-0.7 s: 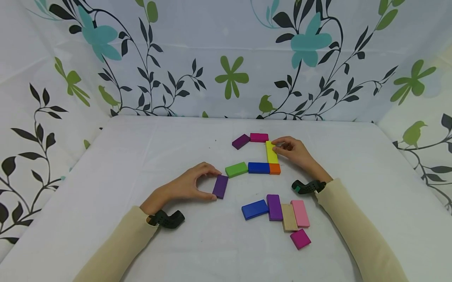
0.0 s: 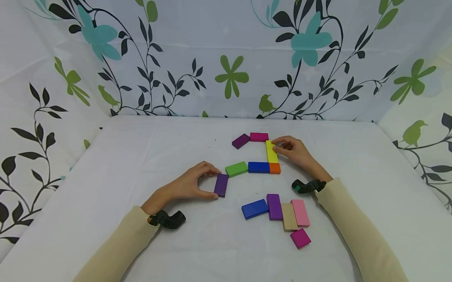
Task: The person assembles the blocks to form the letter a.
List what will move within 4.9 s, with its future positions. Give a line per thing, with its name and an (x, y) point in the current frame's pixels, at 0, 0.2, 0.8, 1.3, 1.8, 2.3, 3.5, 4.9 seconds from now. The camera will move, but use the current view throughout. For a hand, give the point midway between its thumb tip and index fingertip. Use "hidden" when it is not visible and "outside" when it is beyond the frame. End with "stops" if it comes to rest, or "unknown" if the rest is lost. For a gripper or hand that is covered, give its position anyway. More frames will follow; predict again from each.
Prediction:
left hand: (216, 185) (216, 185) (216, 179) (220, 177) (225, 181) (233, 187) (248, 207) (245, 212)

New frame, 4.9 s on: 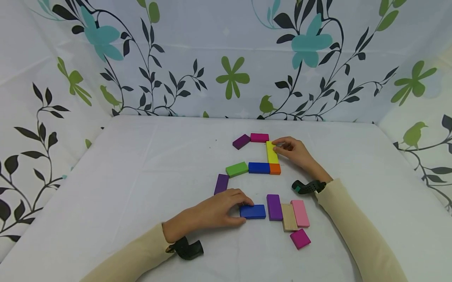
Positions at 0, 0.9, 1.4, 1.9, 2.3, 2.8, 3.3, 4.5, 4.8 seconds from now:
blue rectangular block: (252, 211) (249, 210) (245, 208) (240, 208) (237, 207) stops
left hand: (246, 212) (242, 211) (238, 207) (234, 208) (230, 207) (227, 206) (227, 207) (225, 207) (229, 202)

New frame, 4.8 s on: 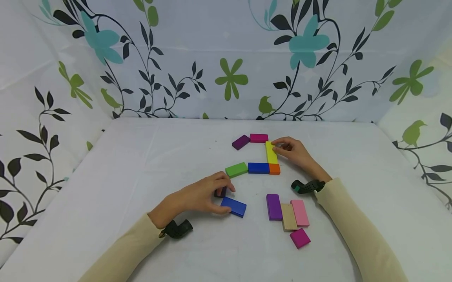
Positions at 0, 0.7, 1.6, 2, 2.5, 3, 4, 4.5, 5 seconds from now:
blue rectangular block: (234, 207) (243, 206) stops
left hand: (228, 202) (240, 201) (255, 195) (262, 202) (267, 202) (269, 205) (268, 209) (262, 206) (256, 208)

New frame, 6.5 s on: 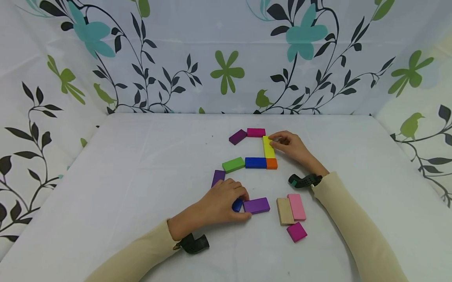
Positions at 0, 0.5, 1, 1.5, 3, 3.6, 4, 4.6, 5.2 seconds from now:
tan wooden block: (285, 211) (285, 211) (285, 211) (285, 211) (287, 211) (285, 210) (286, 208) (291, 199) (296, 187)
left hand: (244, 209) (246, 208) (257, 203) (273, 203) (280, 210) (278, 210) (280, 207) (284, 200) (288, 188)

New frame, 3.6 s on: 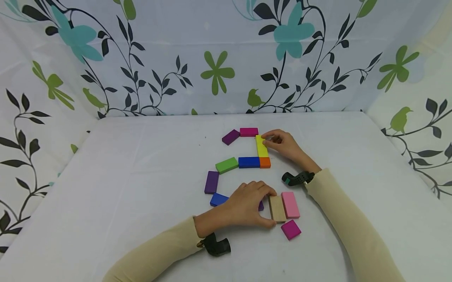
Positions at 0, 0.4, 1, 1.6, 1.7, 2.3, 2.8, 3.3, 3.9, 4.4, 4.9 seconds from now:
tan wooden block: (278, 209) (278, 207) (283, 197) (286, 186) (286, 184) (271, 178) stops
left hand: (271, 209) (272, 206) (276, 198) (280, 187) (279, 185) (266, 179) (263, 179) (264, 179) (264, 179) (264, 179) (270, 182)

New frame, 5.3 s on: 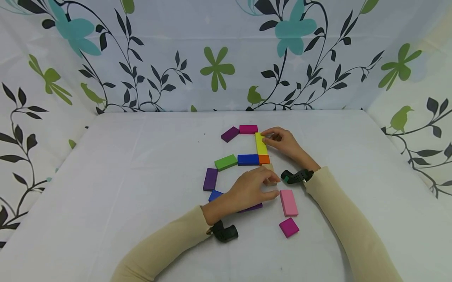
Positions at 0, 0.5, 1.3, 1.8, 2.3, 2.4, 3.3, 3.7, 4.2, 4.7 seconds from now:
magenta square block: (289, 227) (289, 227) (289, 227) (289, 228) (287, 229) (287, 229) (285, 215) (280, 204) (272, 194) (268, 193)
left hand: (274, 187) (277, 196) (283, 218) (282, 225) (281, 225) (281, 225) (278, 214) (273, 203) (266, 194) (262, 191)

